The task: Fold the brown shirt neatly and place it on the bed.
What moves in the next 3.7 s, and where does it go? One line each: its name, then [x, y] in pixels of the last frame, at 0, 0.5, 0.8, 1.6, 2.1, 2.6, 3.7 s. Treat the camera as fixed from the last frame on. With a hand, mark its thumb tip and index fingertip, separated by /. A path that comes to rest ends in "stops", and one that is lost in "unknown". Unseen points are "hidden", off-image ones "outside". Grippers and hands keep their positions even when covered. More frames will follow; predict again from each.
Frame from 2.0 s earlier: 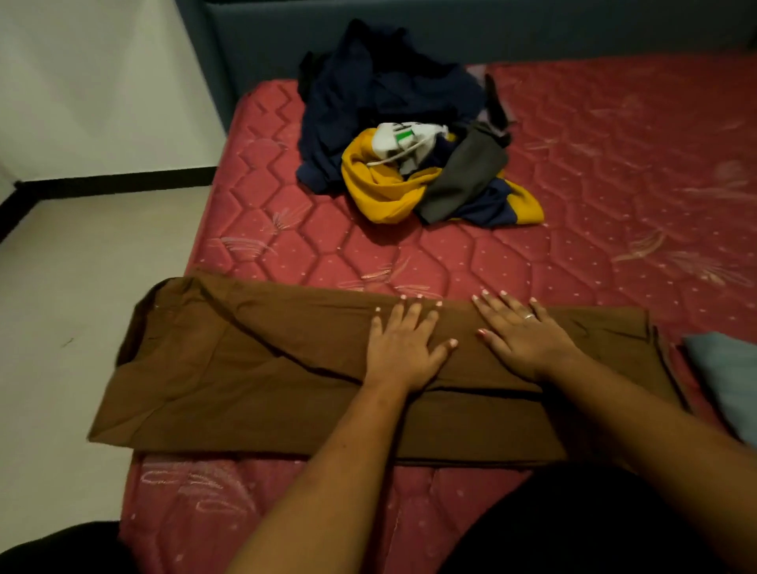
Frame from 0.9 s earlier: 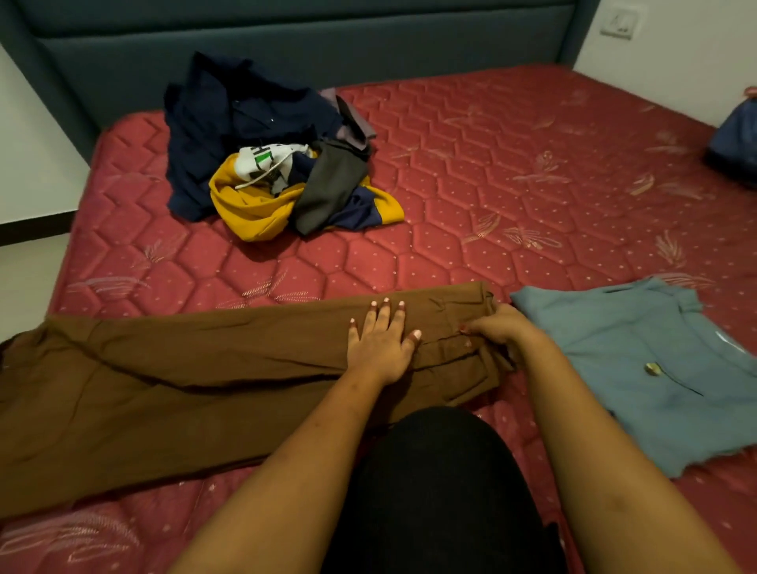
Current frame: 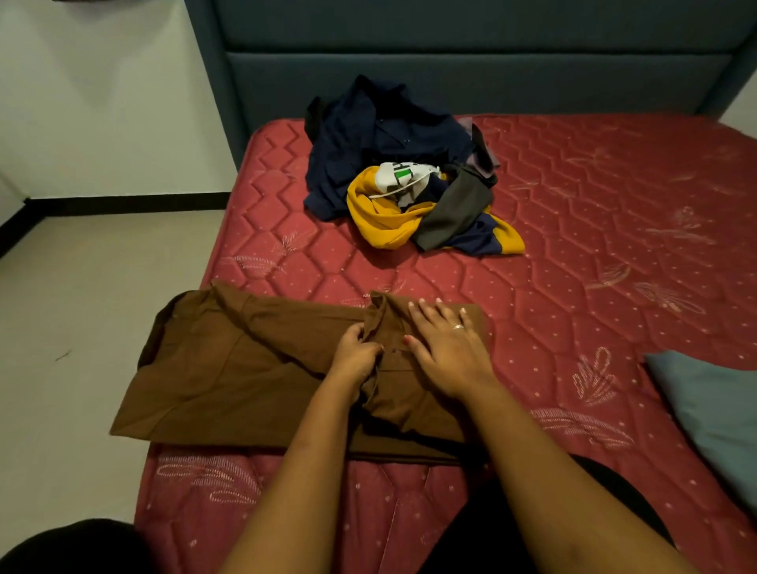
brown button-up shirt: [307, 376] [307, 380] [309, 377] [311, 379] [314, 377] [259, 375] [212, 360]
left hand: [377, 348]/[379, 329] [369, 334]/[351, 311] [361, 322]/[357, 324] [401, 338]/[377, 315] [376, 338]/[359, 318] [278, 287]/[296, 289] [143, 335]/[145, 307]
right hand: [404, 337]/[410, 304] [384, 367]/[388, 319] [388, 355]/[395, 314] [421, 341]/[425, 316] [456, 363]/[471, 316] [301, 258]/[321, 239] [175, 357]/[192, 316]

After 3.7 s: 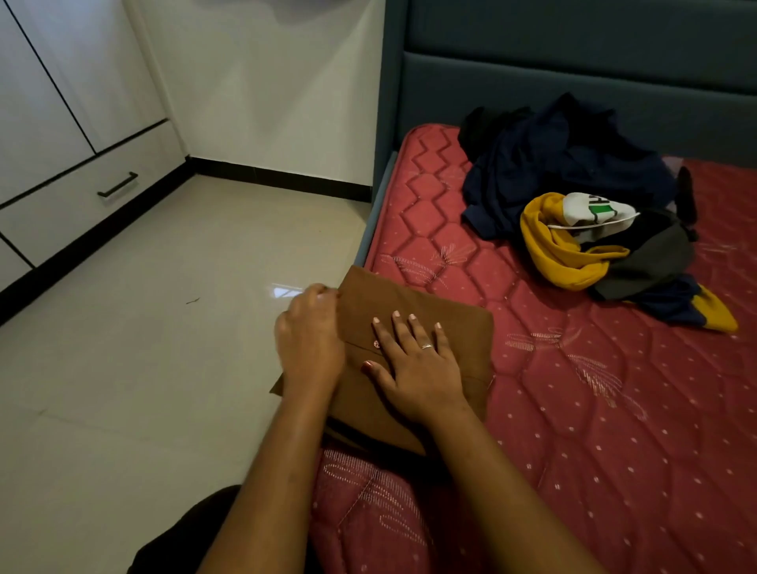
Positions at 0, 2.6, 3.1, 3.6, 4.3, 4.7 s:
brown button-up shirt: [390, 367] [479, 394] [471, 395] [484, 416] [475, 401] [457, 393]
left hand: [329, 322]/[335, 294] [495, 370]/[470, 338] [436, 327]/[431, 339] [430, 327]/[428, 344] [508, 358]/[491, 338] [527, 385]/[485, 352]
right hand: [369, 358]/[375, 315] [486, 398]/[486, 363] [501, 290]/[503, 290] [482, 288]/[496, 283] [559, 324]/[559, 306] [594, 374]/[624, 361]

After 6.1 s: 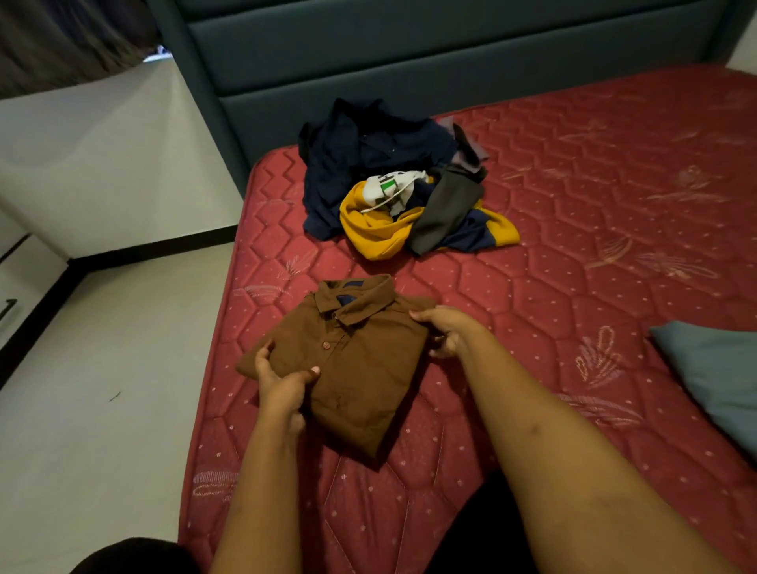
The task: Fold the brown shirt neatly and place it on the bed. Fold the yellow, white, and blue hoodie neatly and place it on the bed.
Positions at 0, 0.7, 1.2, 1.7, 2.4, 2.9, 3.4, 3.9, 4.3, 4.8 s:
brown button-up shirt: [349, 359] [640, 251] [655, 287] [675, 271] stops
yellow, white and blue hoodie: [388, 213] [388, 213] [388, 213] [388, 213] [381, 214] [347, 142] [352, 71] [365, 216] [389, 349] [386, 343]
left hand: [322, 366]/[277, 338] [611, 243]/[632, 213] [628, 284]/[620, 251] [440, 230]/[410, 200] [345, 239]/[355, 243] [333, 151]/[347, 145] outside outside [351, 335]/[344, 314] [281, 268]/[285, 263]
right hand: [410, 314]/[416, 311] outside outside [559, 210]/[574, 189] [370, 228]/[366, 221] [338, 85]/[319, 83] [345, 148]/[373, 128] [406, 57]/[404, 91] [412, 362]/[412, 327] [415, 284]/[418, 282]

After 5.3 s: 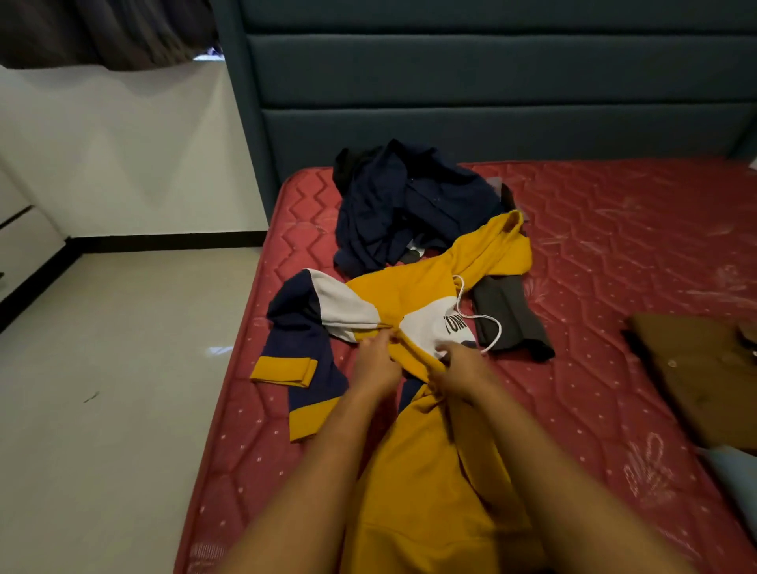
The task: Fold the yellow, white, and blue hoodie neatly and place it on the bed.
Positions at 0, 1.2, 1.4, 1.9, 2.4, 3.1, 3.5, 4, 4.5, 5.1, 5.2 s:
yellow, white and blue hoodie: [414, 379] [467, 311] [580, 244] [465, 287] [424, 302] [411, 351] [419, 364] [417, 390] [405, 439] [407, 454] [406, 447]
left hand: [390, 362]/[395, 337] [358, 109]/[342, 107] [481, 10]/outside unknown
right hand: [438, 371]/[437, 351] [668, 215]/[631, 207] outside unknown

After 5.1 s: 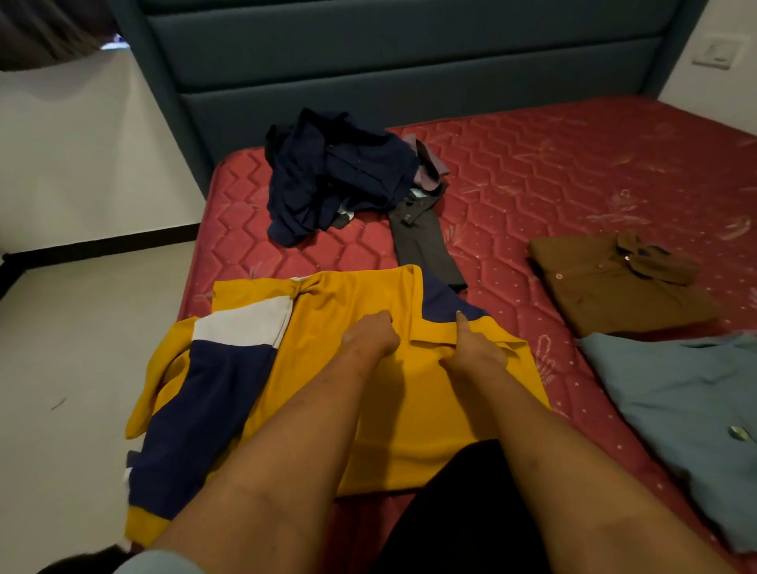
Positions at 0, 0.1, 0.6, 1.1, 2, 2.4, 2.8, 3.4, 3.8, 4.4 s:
yellow, white and blue hoodie: [337, 385] [337, 381] [356, 372] [339, 380] [299, 363] [325, 349] [329, 352] [344, 356] [344, 370] [340, 380]
dark grey garment: [422, 240] [422, 240] [422, 240] [422, 240] [422, 240] [422, 240] [434, 224] [459, 220] stops
left hand: [399, 336]/[387, 323] [423, 325]/[401, 328] [464, 312]/[463, 287] [414, 352]/[406, 327] [207, 267]/[201, 259] [288, 282]/[295, 269] [380, 286]/[384, 272] [408, 283]/[402, 267] [367, 323]/[359, 295] [188, 490]/[176, 456]
right hand: [445, 353]/[458, 315] [455, 334]/[460, 321] [468, 311]/[475, 283] [478, 343]/[481, 319] [245, 271]/[236, 265] [327, 272]/[315, 256] [435, 268]/[441, 248] [454, 279]/[458, 264] [454, 268]/[448, 251] [211, 504]/[194, 453]

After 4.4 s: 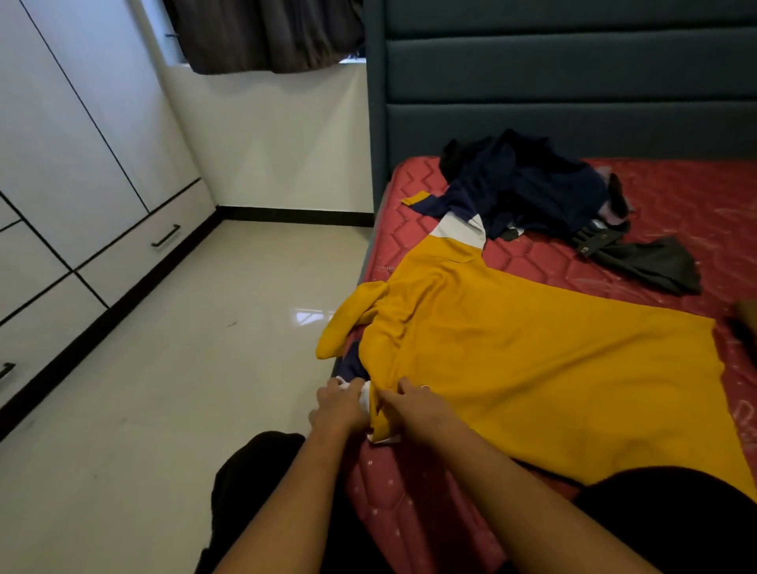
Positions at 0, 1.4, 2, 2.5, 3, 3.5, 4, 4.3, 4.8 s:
yellow, white and blue hoodie: [520, 367] [523, 373] [509, 362] [488, 354] [503, 358] [490, 360] [520, 349] [519, 357] [502, 369]
left hand: [375, 411]/[365, 382] [396, 408]/[372, 379] [331, 386]/[326, 392] [363, 323]/[347, 305] [394, 320]/[393, 300] [596, 420]/[579, 368] [637, 449]/[616, 378] [624, 408]/[598, 360] [641, 359]/[616, 332]
right hand: [392, 429]/[383, 384] [396, 382]/[423, 345] [403, 388]/[378, 392] [388, 360]/[396, 330] [477, 360]/[494, 329] [645, 447]/[699, 441] outside [724, 410]/[721, 379] [677, 350]/[660, 325]

